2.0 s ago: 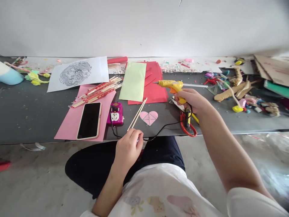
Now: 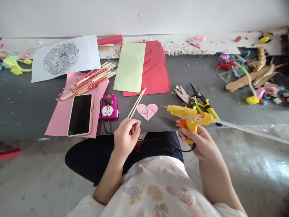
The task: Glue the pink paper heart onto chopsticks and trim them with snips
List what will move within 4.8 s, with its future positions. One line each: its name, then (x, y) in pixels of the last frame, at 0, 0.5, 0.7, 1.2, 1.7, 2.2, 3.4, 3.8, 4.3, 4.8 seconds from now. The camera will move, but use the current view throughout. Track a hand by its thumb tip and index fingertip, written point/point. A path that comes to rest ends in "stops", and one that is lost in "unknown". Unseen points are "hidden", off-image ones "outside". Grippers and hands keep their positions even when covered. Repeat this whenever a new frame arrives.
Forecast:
yellow hot glue gun: (191, 117) (185, 119) (185, 120) (186, 120) (185, 121) (183, 123) (180, 121) (176, 120) (168, 119) (167, 119)
left hand: (138, 125)/(140, 123) (139, 122)/(141, 120) (141, 118)/(142, 118) (142, 115)/(141, 119) (141, 116)/(140, 117) (138, 117)/(139, 117) (136, 126)/(138, 124) (134, 130)/(137, 127) stops
right hand: (182, 128)/(177, 124) (176, 128)/(174, 129) (176, 129)/(174, 129) (178, 129)/(175, 128) (177, 129)/(173, 129) (176, 130)/(171, 128) (171, 130)/(169, 129) (167, 128)/(167, 130) (161, 127)/(161, 128) (160, 127)/(161, 129)

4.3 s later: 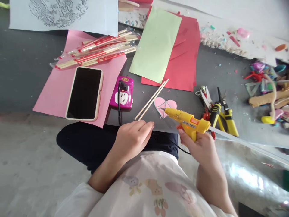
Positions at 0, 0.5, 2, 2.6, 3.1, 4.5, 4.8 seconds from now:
right hand: (179, 129)/(176, 129) (178, 129)/(175, 129) (177, 128)/(181, 140) (177, 127)/(182, 141) (177, 128)/(181, 140) stops

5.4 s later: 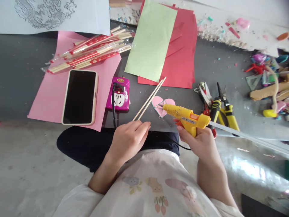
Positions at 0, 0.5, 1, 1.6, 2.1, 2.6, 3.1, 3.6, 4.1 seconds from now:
yellow hot glue gun: (188, 118) (187, 118) (186, 118) (185, 118) (184, 118) (188, 117) (179, 107) (176, 111) (174, 113)
left hand: (146, 129)/(149, 125) (146, 129)/(149, 125) (146, 128)/(148, 125) (145, 129)/(148, 125) (145, 128)/(148, 125) (147, 130)/(150, 126) (218, 191)/(195, 185) (192, 145)/(195, 163) (185, 146)/(185, 166)
right hand: (177, 126)/(175, 125) (178, 126)/(181, 137) (176, 126)/(182, 138) (176, 126)/(181, 138) (176, 127)/(182, 139) (177, 125)/(175, 124) (178, 114)/(178, 106) (180, 118)/(178, 106) (182, 122)/(177, 110)

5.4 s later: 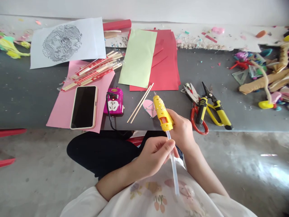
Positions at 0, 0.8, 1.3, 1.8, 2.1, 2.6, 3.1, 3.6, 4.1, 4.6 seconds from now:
yellow hot glue gun: (163, 113) (169, 117) (172, 114) (167, 113) (165, 114) (165, 115) (177, 115) (171, 118) stops
left hand: (175, 140)/(177, 160) (185, 147)/(189, 168) (177, 142)/(181, 169) (174, 140)/(175, 155) (169, 141)/(170, 157) (174, 142)/(180, 159) (166, 136)/(185, 148) (149, 132)/(162, 145) (144, 131)/(157, 143) (144, 131)/(157, 143)
right hand: (165, 122)/(161, 114) (167, 122)/(168, 115) (171, 120)/(171, 116) (172, 120)/(169, 114) (171, 122)/(168, 114) (169, 122)/(166, 116) (167, 119)/(170, 121) (163, 123)/(164, 124) stops

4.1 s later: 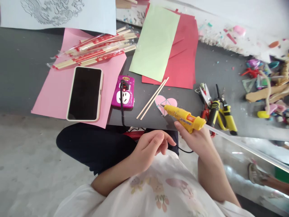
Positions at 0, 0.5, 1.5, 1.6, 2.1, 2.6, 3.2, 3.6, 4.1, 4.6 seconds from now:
yellow hot glue gun: (186, 118) (185, 117) (187, 118) (188, 117) (189, 115) (186, 113) (188, 114) (188, 114) (188, 114) (193, 113)
right hand: (175, 122)/(176, 124) (175, 121)/(175, 123) (176, 122)/(175, 123) (177, 122)/(175, 123) (177, 120)/(177, 119) (176, 118)/(177, 120) (177, 117)/(177, 120) (177, 118)/(177, 120) (177, 119)/(175, 118) (184, 117)/(179, 118)

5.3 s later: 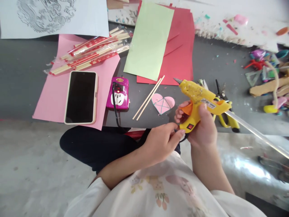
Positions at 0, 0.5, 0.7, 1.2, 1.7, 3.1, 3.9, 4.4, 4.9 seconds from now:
yellow hot glue gun: (199, 101) (197, 104) (198, 104) (204, 103) (210, 106) hidden (190, 90) (186, 90) (182, 90)
pair of bare wooden chopsticks: (149, 98) (149, 98) (149, 98) (149, 98) (153, 93) (153, 92) (151, 94) (152, 95) (154, 94)
left hand: (185, 130)/(181, 136) (183, 132)/(178, 139) (183, 132)/(178, 139) (170, 127)/(173, 126) (157, 103)/(157, 100) (153, 94)/(150, 94) (149, 93)/(146, 95) (156, 98)/(149, 99) (156, 99)/(150, 102)
right hand: (201, 103)/(185, 106) (184, 111)/(182, 108) (184, 111)/(182, 109) (192, 109)/(188, 108) (192, 112)/(192, 109) unknown

